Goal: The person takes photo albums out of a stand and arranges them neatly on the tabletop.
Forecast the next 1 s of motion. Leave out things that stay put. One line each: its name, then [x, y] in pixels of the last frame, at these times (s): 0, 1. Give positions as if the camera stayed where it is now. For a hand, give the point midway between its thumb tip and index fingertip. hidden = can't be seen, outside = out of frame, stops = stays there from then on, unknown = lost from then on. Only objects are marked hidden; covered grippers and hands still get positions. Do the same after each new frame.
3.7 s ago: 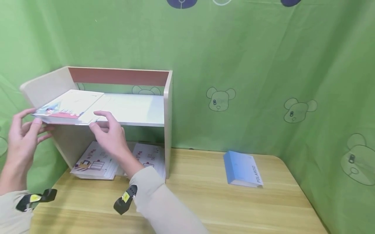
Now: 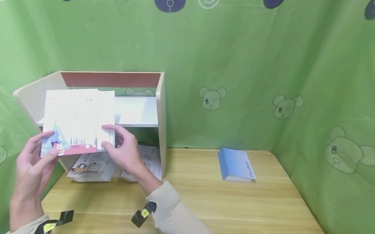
stack of white albums with blue tent cover: [79, 122] [97, 125]
left hand: [66, 142] [87, 146]
right hand: [113, 134] [136, 139]

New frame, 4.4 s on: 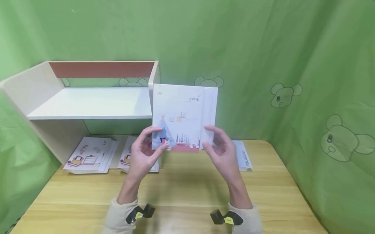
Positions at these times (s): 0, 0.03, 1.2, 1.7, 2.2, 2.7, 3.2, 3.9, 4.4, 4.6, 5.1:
stack of white albums with blue tent cover: [185, 118] [185, 118] [192, 118] [192, 120] [192, 121] [192, 122] [191, 124] [191, 126] [191, 128] stops
left hand: [173, 138] [174, 138] [183, 137] [183, 138] [184, 138] [184, 139] [185, 139] [185, 140] [186, 141] stops
right hand: [213, 136] [213, 136] [222, 134] [220, 135] [220, 136] [220, 136] [219, 137] [217, 138] [216, 140] stops

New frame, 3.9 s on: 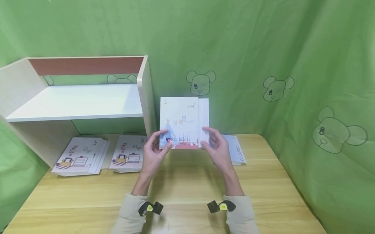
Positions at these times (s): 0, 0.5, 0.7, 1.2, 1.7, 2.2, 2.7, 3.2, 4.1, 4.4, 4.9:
stack of white albums with blue tent cover: [185, 124] [184, 125] [184, 126] [184, 128] [184, 130] [184, 132] [184, 134] [185, 138] [184, 143] [184, 145] [185, 148]
left hand: [179, 138] [179, 139] [179, 139] [180, 140] [181, 141] [181, 143] [182, 144] [182, 146] [183, 150] stops
right hand: [211, 135] [210, 136] [210, 137] [210, 138] [210, 140] [209, 141] [209, 142] [208, 146] [208, 150] stops

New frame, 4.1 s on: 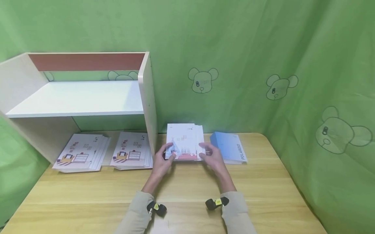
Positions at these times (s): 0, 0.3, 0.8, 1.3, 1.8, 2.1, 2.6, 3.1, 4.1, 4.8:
left hand: [184, 149] [184, 150] [183, 151] [183, 151] [183, 152] [184, 152] [184, 153] [184, 154] [180, 165] [166, 163]

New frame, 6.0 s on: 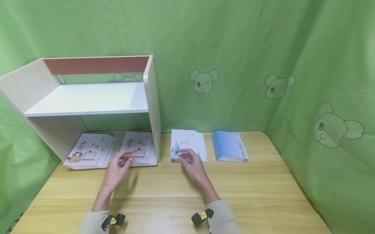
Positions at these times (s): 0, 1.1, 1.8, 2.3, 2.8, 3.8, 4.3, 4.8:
stack of white albums with yellow sofa cover: [138, 148] [138, 148] [138, 148] [137, 148] [137, 149] [133, 153] [132, 156] [130, 157]
left hand: [144, 155] [129, 155] [130, 155] [132, 155] [132, 154] [130, 161] [129, 163] [128, 164]
right hand: [190, 154] [177, 158] [167, 161] [163, 161] [159, 159] [156, 160] [156, 162] [155, 164]

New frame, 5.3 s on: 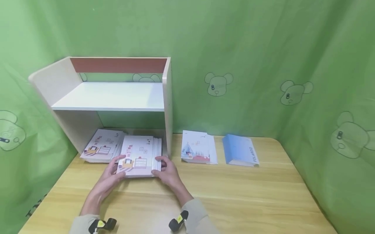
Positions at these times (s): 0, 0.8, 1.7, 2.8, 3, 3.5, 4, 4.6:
stack of white albums with yellow sofa cover: [139, 155] [136, 154] [133, 148] [140, 141] [143, 141] [151, 141] [160, 144] [169, 147]
left hand: [135, 164] [130, 163] [126, 160] [133, 155] [135, 154] [144, 155] [152, 158] [162, 159]
right hand: [164, 165] [161, 164] [160, 161] [168, 155] [170, 155] [180, 156] [188, 159] [196, 162]

